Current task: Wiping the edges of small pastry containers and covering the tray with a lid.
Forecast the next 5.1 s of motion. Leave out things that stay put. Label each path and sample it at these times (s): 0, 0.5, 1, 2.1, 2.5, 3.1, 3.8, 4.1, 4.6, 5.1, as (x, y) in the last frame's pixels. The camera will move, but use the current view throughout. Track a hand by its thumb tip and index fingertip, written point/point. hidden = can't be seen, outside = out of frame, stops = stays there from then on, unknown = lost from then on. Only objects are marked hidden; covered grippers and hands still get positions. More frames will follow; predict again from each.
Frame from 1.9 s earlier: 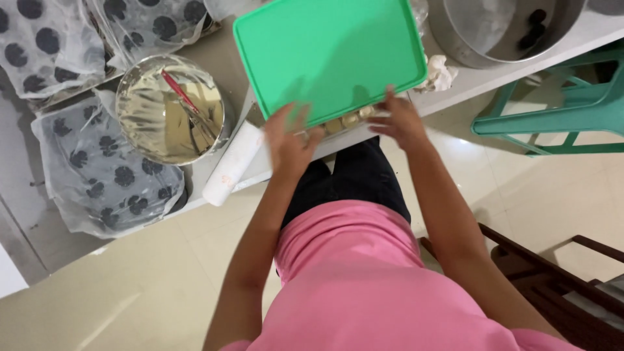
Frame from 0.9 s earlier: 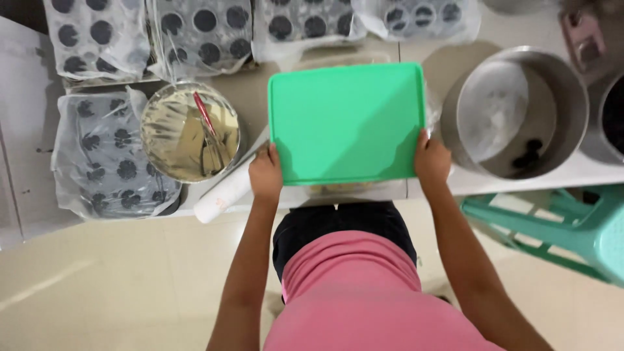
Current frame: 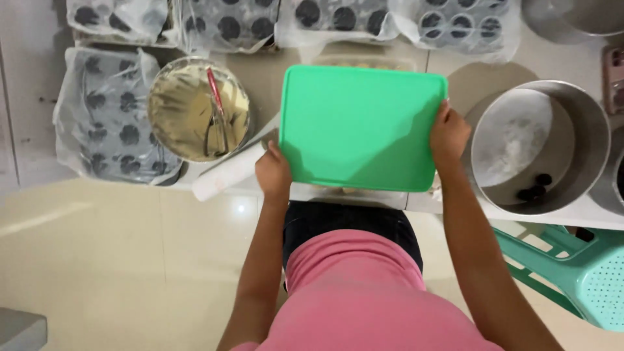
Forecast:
plastic container with green lid: (362, 128) (360, 127) (362, 123) (361, 118) (366, 115) (361, 127) (357, 135) (355, 134) (374, 181) (422, 259)
left hand: (273, 144)/(280, 161) (293, 169)/(284, 172) (309, 174)/(309, 176) (281, 161)/(283, 173) (284, 116)/(286, 131) (285, 100)/(275, 99) (279, 73)/(280, 90) (292, 119)/(268, 123) (314, 170)/(293, 154) (312, 188)/(316, 189)
right hand: (443, 103)/(438, 119) (432, 124)/(444, 131) (423, 135)/(439, 135) (426, 132)/(437, 143) (437, 125)/(434, 133) (436, 130)/(431, 138) (435, 79)/(437, 101) (418, 124)/(425, 125) (444, 209)/(437, 193) (436, 344)/(439, 323)

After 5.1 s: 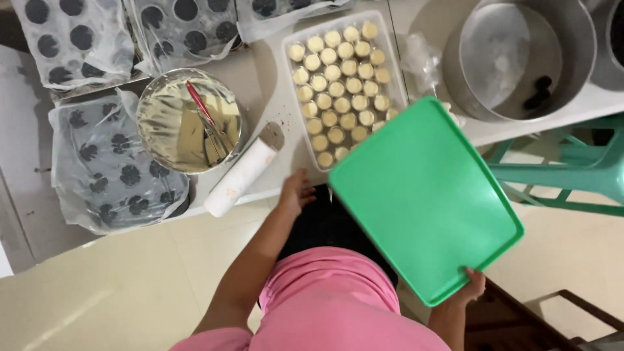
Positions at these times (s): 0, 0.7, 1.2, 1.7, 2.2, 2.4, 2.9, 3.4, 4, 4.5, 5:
plastic container with green lid: (427, 200) (555, 240) (577, 212) (472, 172) (292, 160) (259, 155) (239, 98) (234, 83) (208, 27) stops
clear tray of small pastry cups: (343, 93) (346, 129) (343, 140) (315, 215) (257, 280) (240, 278) (209, 247) (231, 207) (272, 131) (289, 109) (269, 102)
left hand: (301, 166)/(305, 169) (341, 193)/(323, 186) (346, 204)/(341, 194) (324, 281)/(323, 268) outside/(273, 343) outside/(256, 344) (194, 335)/(195, 311) (198, 291)/(201, 272) (263, 207)/(258, 192) (305, 173)/(294, 171) (238, 164)/(243, 165)
right hand: (471, 271)/(466, 252) (566, 301)/(558, 276) (588, 251)/(576, 220) (516, 193)/(504, 167) (369, 168)/(358, 144) (338, 166)/(328, 146) (285, 138)/(290, 131) (283, 138)/(279, 142) (319, 145)/(320, 116) (326, 80)/(317, 73) (317, 100)/(319, 98)

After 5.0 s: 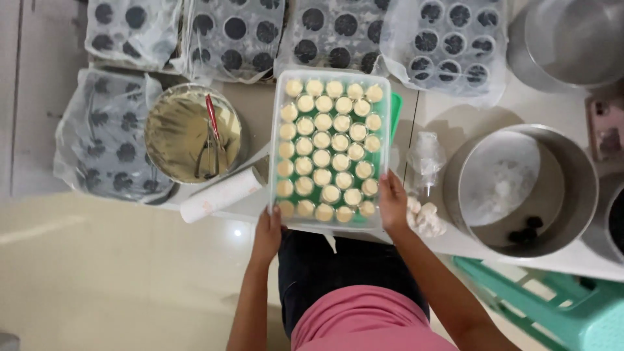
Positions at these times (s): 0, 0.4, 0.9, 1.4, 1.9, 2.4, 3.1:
clear tray of small pastry cups: (331, 149) (336, 144) (347, 142) (377, 136) (377, 136) hidden hidden
left hand: (280, 209)/(284, 208) (262, 180)/(266, 173) (270, 174)/(286, 168) (277, 198)/(291, 201) (339, 263)/(338, 286) outside outside
right hand: (382, 177)/(383, 171) (374, 182)/(375, 174) (388, 182)/(391, 174) (417, 251)/(434, 240) (388, 334)/(393, 327) outside outside

